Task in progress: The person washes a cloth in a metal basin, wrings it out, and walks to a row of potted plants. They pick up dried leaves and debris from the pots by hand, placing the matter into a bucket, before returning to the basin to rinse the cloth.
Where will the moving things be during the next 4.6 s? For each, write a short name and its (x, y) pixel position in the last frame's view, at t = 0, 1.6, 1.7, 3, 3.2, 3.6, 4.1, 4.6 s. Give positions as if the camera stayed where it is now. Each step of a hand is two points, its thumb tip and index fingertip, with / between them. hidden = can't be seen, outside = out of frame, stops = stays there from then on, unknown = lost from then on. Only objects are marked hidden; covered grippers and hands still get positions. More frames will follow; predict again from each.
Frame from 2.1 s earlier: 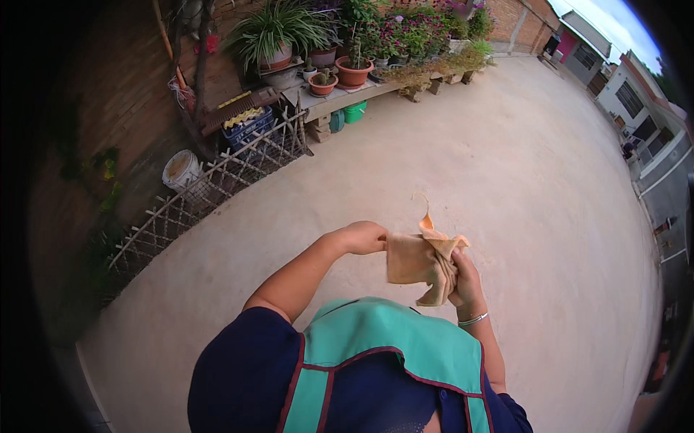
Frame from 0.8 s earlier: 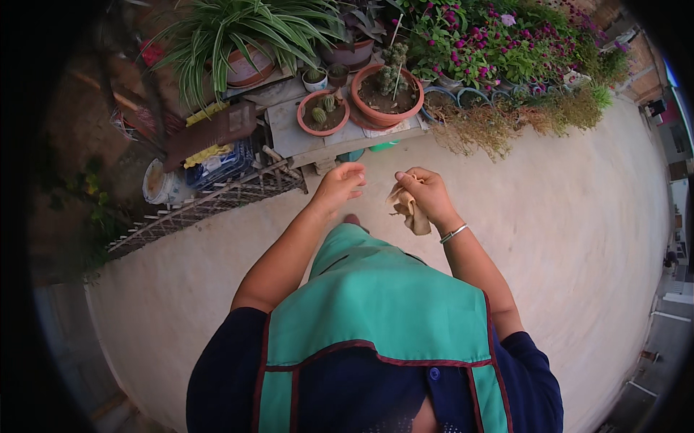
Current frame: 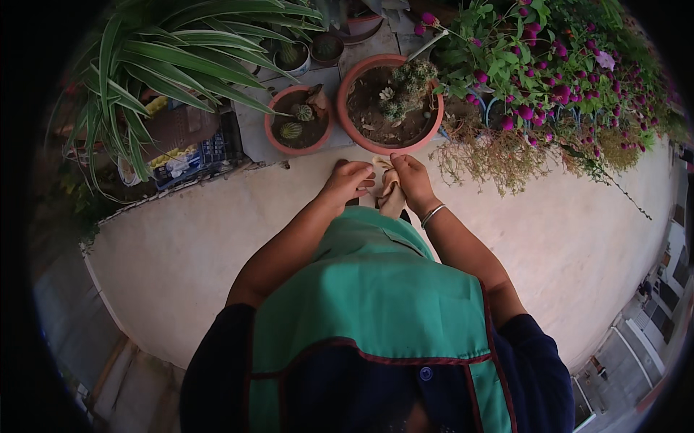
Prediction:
peach-colored cloth: (388, 188) (460, 123) (460, 121) (188, 278) (156, 266) (119, 221) (135, 195) (126, 188)
dried brown flower with green base: (317, 100) (420, 128) (420, 128) (163, 247) (139, 246) (111, 207) (132, 179) (125, 169)
left hand: (369, 169)/(372, 169) (428, 148)/(424, 142) (427, 148)/(424, 142) (172, 282)/(172, 268) (146, 272)/(146, 261) (114, 228)/(117, 222) (149, 186)/(151, 185) (129, 175)/(133, 175)
right hand: (394, 158)/(388, 164) (429, 116)/(428, 113) (428, 116)/(428, 113) (167, 260)/(169, 258) (138, 253)/(142, 253) (109, 209)/(113, 211) (133, 179)/(134, 179) (126, 177)/(128, 177)

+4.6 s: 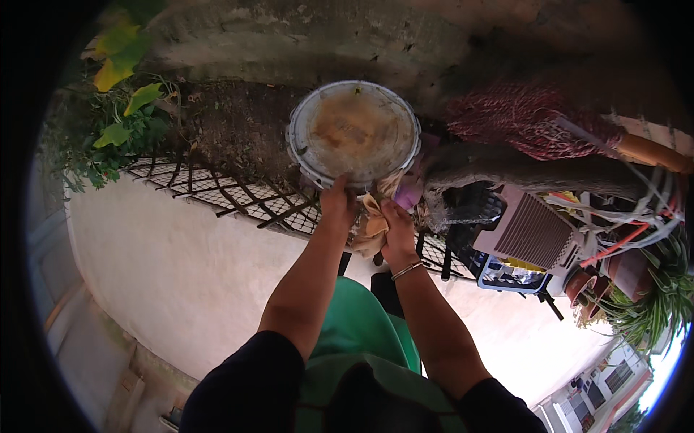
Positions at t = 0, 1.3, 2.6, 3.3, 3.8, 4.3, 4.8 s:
peach-colored cloth: (371, 225) (506, 322) (481, 370) (547, 401) (578, 385) (585, 382) (591, 376)
stained white bucket lid: (354, 133) (540, 237) (535, 231) stops
dried brown flower with green base: (391, 183) (538, 280) hidden hidden hidden hidden hidden
left hand: (342, 174)/(340, 173) (505, 262)/(504, 259) (488, 371)/(492, 357) (559, 396)/(558, 395) (579, 382)/(576, 387) (588, 378)/(584, 382) (596, 373)/(593, 375)
right hand: (386, 203)/(380, 199) (517, 304)/(522, 294) (500, 362)/(501, 345) (553, 404)/(554, 398) (581, 391)/(581, 391) (588, 383)/(584, 385) (597, 377)/(599, 370)

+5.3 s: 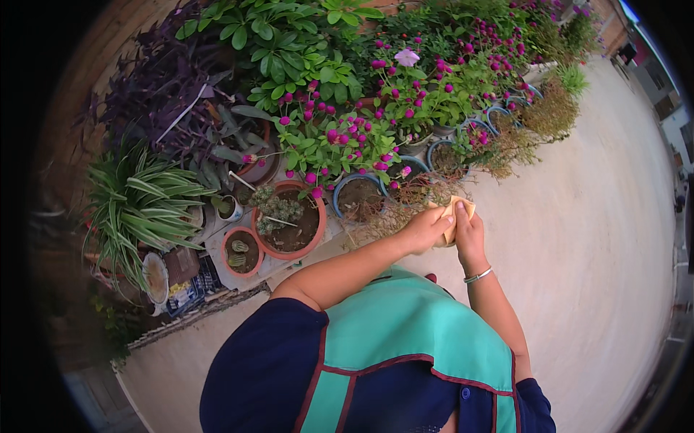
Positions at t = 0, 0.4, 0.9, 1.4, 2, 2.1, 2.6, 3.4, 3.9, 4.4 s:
peach-colored cloth: (454, 216) (401, 172) (425, 163) (428, 184) (470, 227) (473, 228) (531, 225) (583, 223) (598, 191) (599, 171)
left hand: (448, 217)/(451, 219) (425, 186)/(433, 174) (439, 198)/(442, 182) (439, 147)/(469, 154) (477, 198)/(489, 209) (475, 195)/(485, 206) (528, 204)/(539, 212) (576, 216)/(574, 217) (604, 179)/(603, 184) (603, 186)/(602, 186)
right hand: (461, 202)/(449, 205) (397, 199)/(384, 184) (433, 171)/(435, 161) (499, 131)/(444, 130) (459, 136)/(459, 137) (478, 140)/(479, 139) (545, 208)/(543, 199) (592, 220)/(589, 218) (609, 189)/(606, 186) (610, 166)/(605, 160)

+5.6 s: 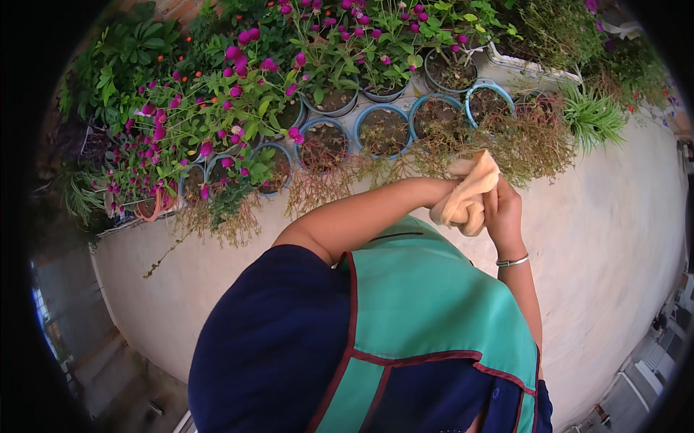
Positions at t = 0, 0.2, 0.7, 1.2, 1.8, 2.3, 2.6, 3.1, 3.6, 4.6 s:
peach-colored cloth: (468, 196) (454, 161) (402, 159) (367, 129) (363, 124) (358, 124) (362, 125) (366, 128) (370, 126) (401, 139)
withered purple sprig: hidden hidden hidden hidden hidden hidden hidden hidden (339, 104) (356, 130)
left hand: (473, 215)/(475, 212) (440, 143)/(449, 149) (390, 122)/(395, 125) (357, 111)/(359, 111) (314, 107)/(310, 104) (314, 106)/(311, 104) (341, 108)/(341, 103) (345, 108)/(348, 100) (346, 102)/(345, 101) (349, 127)/(351, 127)
right hand: (484, 183)/(476, 174) (472, 157)/(466, 146) (416, 141)/(402, 156) (369, 114)/(361, 113) (355, 107)/(358, 107) (353, 108)/(356, 103) (358, 109)/(360, 104) (364, 111)/(365, 109) (368, 109)/(370, 108) (400, 122)/(396, 120)

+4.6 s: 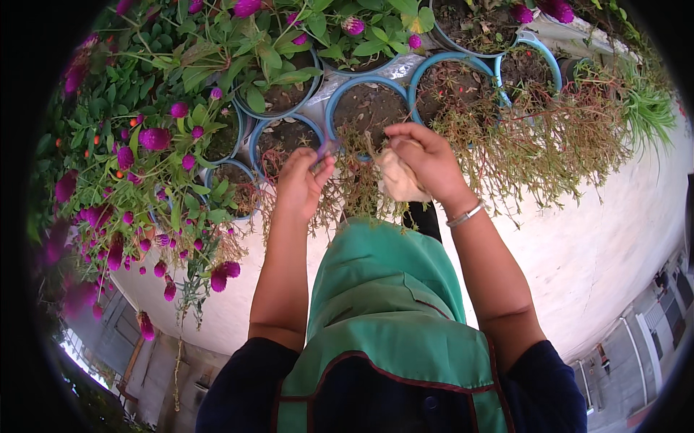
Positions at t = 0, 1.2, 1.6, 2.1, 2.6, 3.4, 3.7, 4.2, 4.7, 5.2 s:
peach-colored cloth: (399, 176) (515, 304) (472, 356) (328, 398) (244, 384) (180, 362) (160, 353) (140, 340) (121, 324) (101, 304)
withered purple sprig: (324, 153) (440, 243) (374, 316) (274, 375) (230, 374) (179, 361) (164, 359) (146, 346) (123, 323) (100, 298)
left hand: (313, 151)/(316, 148) (433, 247)/(440, 235) (368, 320)/(371, 318) (279, 377)/(278, 375) (231, 377)/(230, 376) (182, 362)/(180, 361) (166, 360)/(164, 358) (147, 347)/(146, 346) (124, 324)/(123, 323) (100, 299)/(100, 298)
right hand: (395, 146)/(388, 134) (517, 291)/(510, 264) (465, 351)/(452, 333) (309, 396)/(299, 386) (228, 382)/(224, 375) (174, 361)/(174, 358) (155, 354)/(156, 353) (137, 340)/(138, 339) (117, 322)/(118, 320) (97, 302)/(98, 300)

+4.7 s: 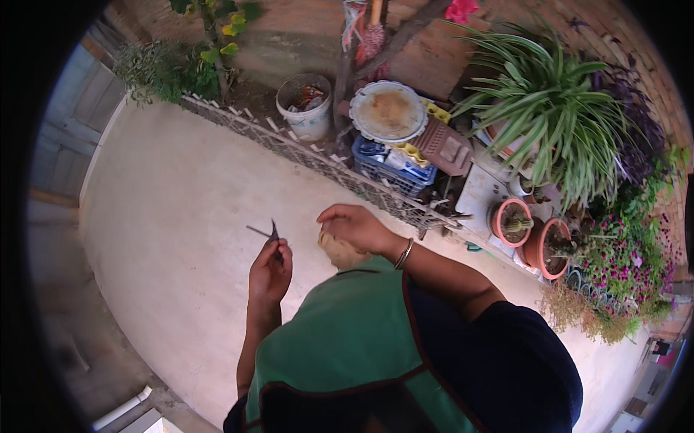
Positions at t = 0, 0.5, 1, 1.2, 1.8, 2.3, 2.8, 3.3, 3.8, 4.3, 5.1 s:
peach-colored cloth: (342, 250) (293, 114) (291, 63) (290, 66) (332, 126) (430, 312) (532, 417) (583, 413) (590, 414) (600, 419) (623, 401)
withered purple sprig: (273, 236) (269, 102) hidden hidden hidden hidden hidden hidden hidden hidden hidden
left hand: (273, 242)/(276, 239) (262, 104)/(268, 105) (285, 55)/(289, 72) (278, 49)/(289, 57) (336, 73)/(369, 105) (461, 314)/(450, 339) (546, 407)/(537, 411) (592, 407)/(587, 411) (602, 401)/(599, 404) (618, 388)/(616, 389) (640, 372)/(639, 374)
right hand: (326, 222)/(321, 221) (287, 94)/(284, 97) (302, 48)/(298, 51) (303, 51)/(299, 53) (352, 143)/(357, 135) (427, 317)/(445, 320) outside (581, 419)/(584, 412) (592, 418)/(593, 414) (601, 423)/(602, 420) (626, 405)/(625, 401)

